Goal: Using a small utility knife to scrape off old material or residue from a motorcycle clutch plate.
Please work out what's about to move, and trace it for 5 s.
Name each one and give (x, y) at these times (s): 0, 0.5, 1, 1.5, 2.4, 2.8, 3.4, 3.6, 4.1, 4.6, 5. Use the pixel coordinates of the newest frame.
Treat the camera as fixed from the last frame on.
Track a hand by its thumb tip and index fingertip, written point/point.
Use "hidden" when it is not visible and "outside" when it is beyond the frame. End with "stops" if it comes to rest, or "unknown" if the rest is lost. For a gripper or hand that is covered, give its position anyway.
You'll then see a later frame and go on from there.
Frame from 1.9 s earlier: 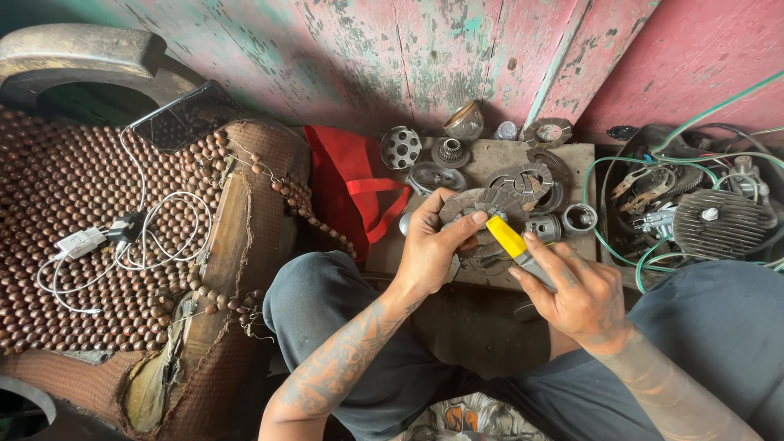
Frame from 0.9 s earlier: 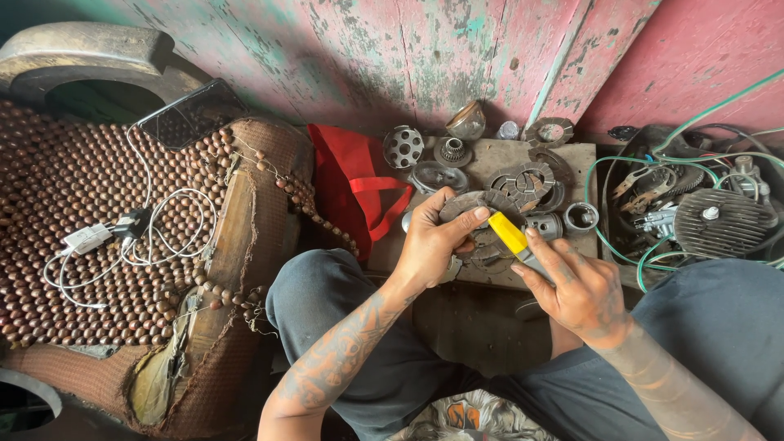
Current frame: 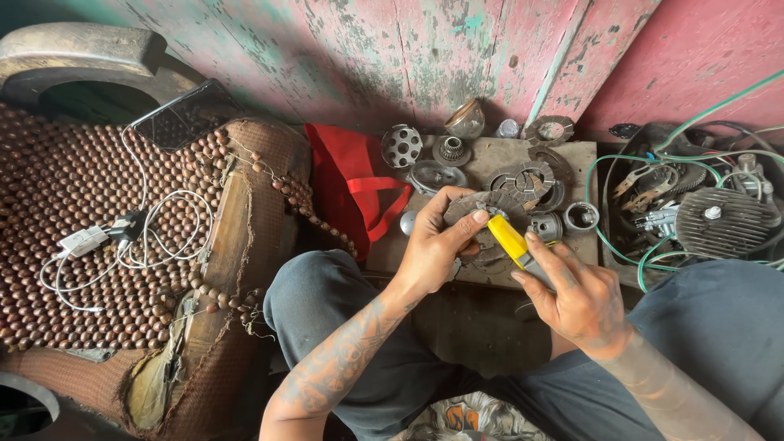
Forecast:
left hand: (484, 212)/(483, 205) (484, 215)/(481, 204) (484, 212)/(477, 215) (484, 213)/(474, 222) (484, 212)/(481, 214) (484, 213)/(479, 221) (484, 212)/(478, 225) (483, 213)/(477, 226) (481, 212)/(478, 218) (481, 211)/(483, 199) (480, 212)/(477, 223)

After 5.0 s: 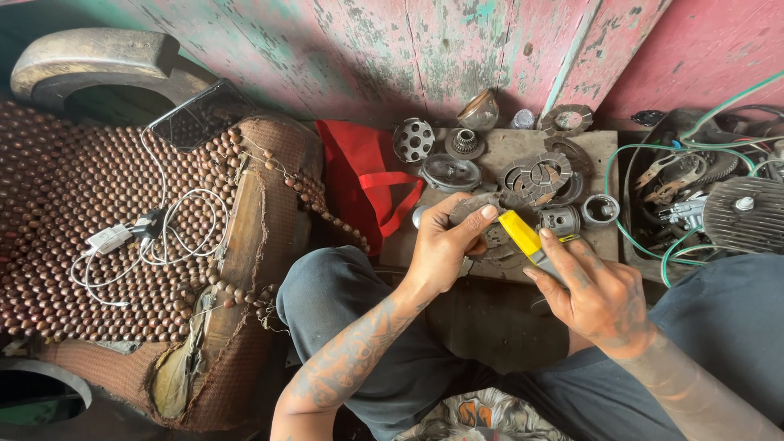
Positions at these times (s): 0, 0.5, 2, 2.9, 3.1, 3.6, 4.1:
left hand: (490, 209)/(487, 220) (488, 207)/(496, 205) (489, 207)/(492, 213) (492, 205)/(490, 209) (492, 206)/(489, 216) (489, 208)/(493, 206) (483, 206)/(483, 200)

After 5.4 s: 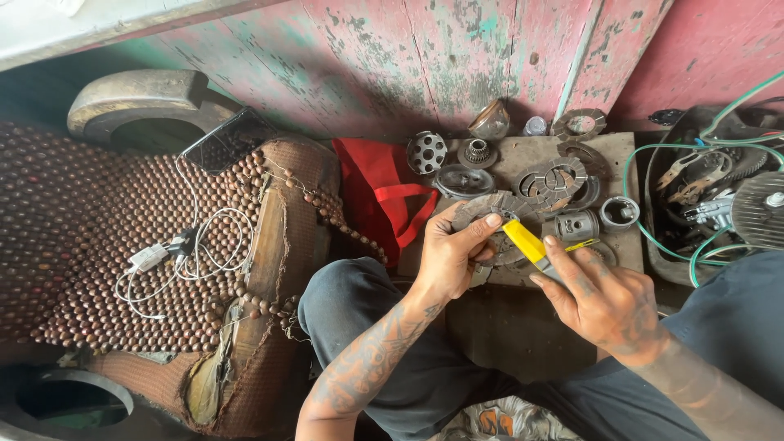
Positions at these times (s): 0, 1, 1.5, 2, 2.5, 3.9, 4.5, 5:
ring-shaped clutch plate: (496, 227) (492, 227) (492, 229) (495, 225) (493, 229) (498, 222) (495, 202) (531, 223)
yellow and grey utility knife: (534, 250) (534, 247) (534, 246) (532, 248) (535, 247) (554, 231) (607, 201) (596, 221)
left hand: (497, 217)/(485, 227) (497, 214)/(485, 222) (496, 212)/(489, 222) (493, 215)/(491, 215) (497, 212)/(486, 224) (475, 202)/(468, 231) (454, 195)/(455, 207) (485, 213)/(509, 207)
right hand: (533, 278)/(549, 238) (534, 274)/(549, 235) (533, 271)/(551, 234) (531, 273)/(545, 233) (533, 272)/(550, 234) (555, 259)/(571, 219) (613, 224)/(608, 199) (576, 244)/(577, 232)

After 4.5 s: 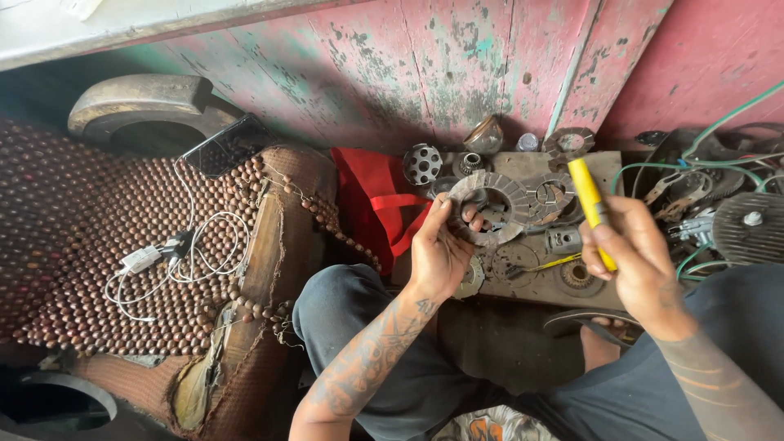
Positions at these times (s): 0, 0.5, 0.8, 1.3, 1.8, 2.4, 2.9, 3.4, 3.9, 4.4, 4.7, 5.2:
ring-shaped clutch plate: (489, 209) (523, 230) (544, 237) (522, 238) (508, 235) (500, 236) (504, 234) (501, 231) (505, 229) (500, 232) (496, 237) (491, 239)
yellow and grey utility knife: (594, 212) (584, 230) (610, 225) (600, 255) (536, 270) (535, 260) (531, 264) (525, 265) (524, 267) (522, 267) (524, 265) (527, 261)
left hand: (449, 202)/(450, 214) (479, 220)/(502, 214) (497, 237)/(521, 236) (486, 230)/(508, 231) (490, 234)/(487, 237) (489, 225)/(479, 241) (486, 229)/(491, 232) (482, 229)/(488, 236) (485, 231)/(495, 229) (482, 231)/(490, 235) (482, 231)/(472, 249) (487, 226)/(467, 248)
right hand: (599, 233)/(595, 210) (565, 252)/(566, 241) (596, 247)/(597, 237) (598, 278)/(608, 238) (539, 292)/(547, 259) (534, 282)/(544, 254) (538, 287)/(540, 252) (532, 289)/(535, 254) (528, 293)/(536, 257) (523, 293)/(533, 258) (522, 290)/(533, 256) (526, 285)/(539, 252)

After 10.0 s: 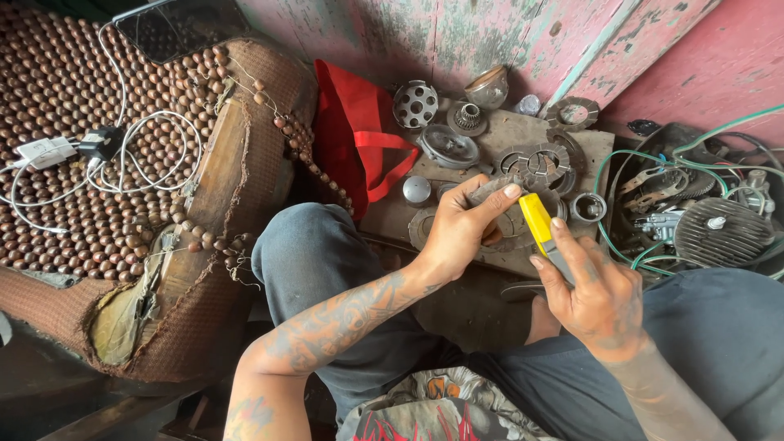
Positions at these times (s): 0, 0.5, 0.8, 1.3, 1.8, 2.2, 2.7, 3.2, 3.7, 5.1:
ring-shaped clutch plate: (512, 212) (521, 213) (520, 210) (517, 196) (521, 193) (529, 201) (552, 221) (566, 240) (559, 245) (497, 195)
yellow and grey utility knife: (543, 230) (542, 230) (538, 232) (535, 235) (556, 232) (600, 209) (601, 199) (643, 187) (626, 194) (570, 237)
left hand: (515, 189)/(481, 212) (514, 190)/(494, 213) (512, 190)/(500, 210) (511, 190)/(495, 204) (490, 180)/(506, 192) (495, 185)/(495, 206) (516, 203)/(536, 216) (535, 225)/(551, 223) (531, 226)/(545, 229) (481, 171)/(485, 181)
right hand: (536, 258)/(558, 221) (536, 259)/(559, 221) (534, 261)/(556, 222) (529, 263)/(552, 226) (543, 256)/(564, 214) (601, 248)/(606, 208) (603, 217)/(597, 195) (617, 222)/(640, 192) (597, 231)/(626, 197) (564, 259)/(579, 219)

